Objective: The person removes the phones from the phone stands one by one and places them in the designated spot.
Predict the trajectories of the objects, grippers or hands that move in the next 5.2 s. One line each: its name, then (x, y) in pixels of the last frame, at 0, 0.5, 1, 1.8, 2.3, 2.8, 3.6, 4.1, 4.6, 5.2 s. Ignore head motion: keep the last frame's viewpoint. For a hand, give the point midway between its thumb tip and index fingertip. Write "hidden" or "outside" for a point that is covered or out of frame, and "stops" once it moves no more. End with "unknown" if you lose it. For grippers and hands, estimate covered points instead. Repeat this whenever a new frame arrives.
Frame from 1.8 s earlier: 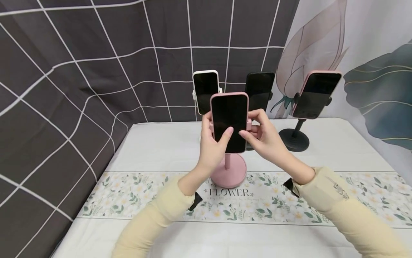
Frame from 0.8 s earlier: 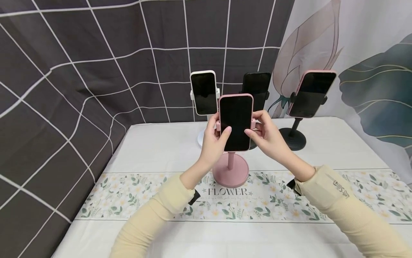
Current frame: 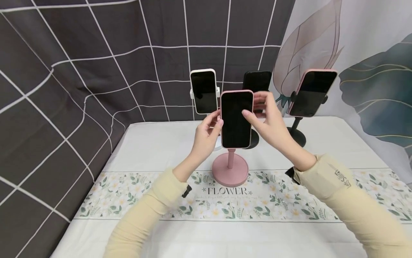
phone in pink case: (236, 119) (234, 121) (234, 121) (233, 122) (234, 123) (234, 124) (232, 126) (232, 127) (231, 128) (227, 131)
left hand: (224, 115) (225, 118) (223, 121) (219, 125) (220, 125) (220, 125) (217, 125) (218, 125) stops
right hand: (251, 104) (225, 97) (225, 96) (221, 100) (222, 101) (223, 103) (222, 104) (220, 105) (221, 106) (227, 108)

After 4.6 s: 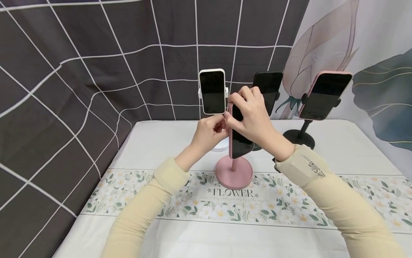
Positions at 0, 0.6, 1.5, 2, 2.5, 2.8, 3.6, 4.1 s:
pink phone stand: (234, 162) (235, 158) (237, 149) stops
phone in pink case: (241, 130) (237, 133) (267, 151) (274, 151) (280, 178) (283, 183) (281, 185) (280, 185)
right hand: (231, 107) (237, 109) (279, 134) (274, 128) (267, 154) (269, 161) (267, 166) (266, 168)

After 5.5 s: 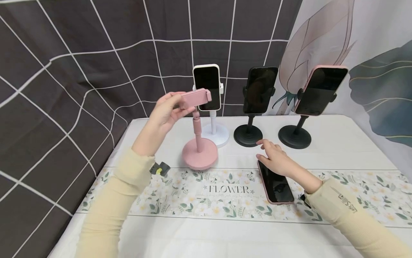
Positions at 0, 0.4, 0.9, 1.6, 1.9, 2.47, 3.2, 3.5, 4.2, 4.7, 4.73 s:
pink phone stand: (198, 129) (178, 116) (172, 108) (167, 117) stops
left hand: (185, 96) (164, 86) (158, 78) (152, 87) (151, 87) (151, 86) (196, 75) (202, 81) (208, 84) stops
right hand: (260, 150) (263, 149) (264, 149) (263, 148) (261, 147) (253, 144) (226, 99) (224, 83) (219, 84) stops

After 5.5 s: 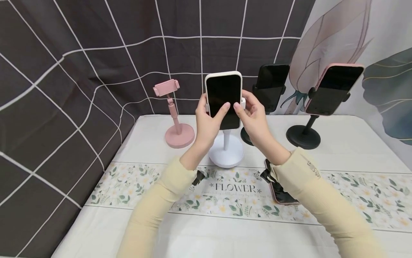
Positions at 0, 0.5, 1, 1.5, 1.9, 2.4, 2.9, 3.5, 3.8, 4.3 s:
white phone stand: (227, 137) (234, 153) (236, 158) (236, 156) stops
phone in white case: (224, 101) (234, 120) (238, 124) (237, 124) (237, 120) stops
left hand: (227, 98) (236, 116) (239, 122) (229, 121) (227, 116) (227, 116) (225, 119) (222, 122) (224, 122) (223, 126)
right hand: (237, 98) (248, 116) (250, 122) (251, 122) (251, 117) (228, 101) (219, 97) (220, 95) (219, 96) (222, 100)

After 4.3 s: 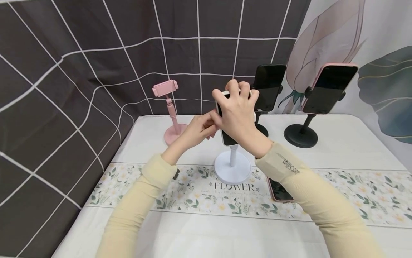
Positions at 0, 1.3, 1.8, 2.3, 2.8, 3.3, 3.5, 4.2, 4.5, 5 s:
white phone stand: (233, 152) (233, 155) (233, 156) (232, 157) (232, 157) (233, 157) (232, 157) (232, 161) (234, 144) (234, 144)
phone in white case: (232, 118) (236, 120) (236, 122) (234, 124) (234, 124) (233, 124) (230, 128) (234, 134) (258, 126) (287, 137)
right hand: (221, 100) (225, 101) (225, 102) (225, 105) (224, 104) (223, 106) (218, 111) (227, 115) (258, 102) (284, 113)

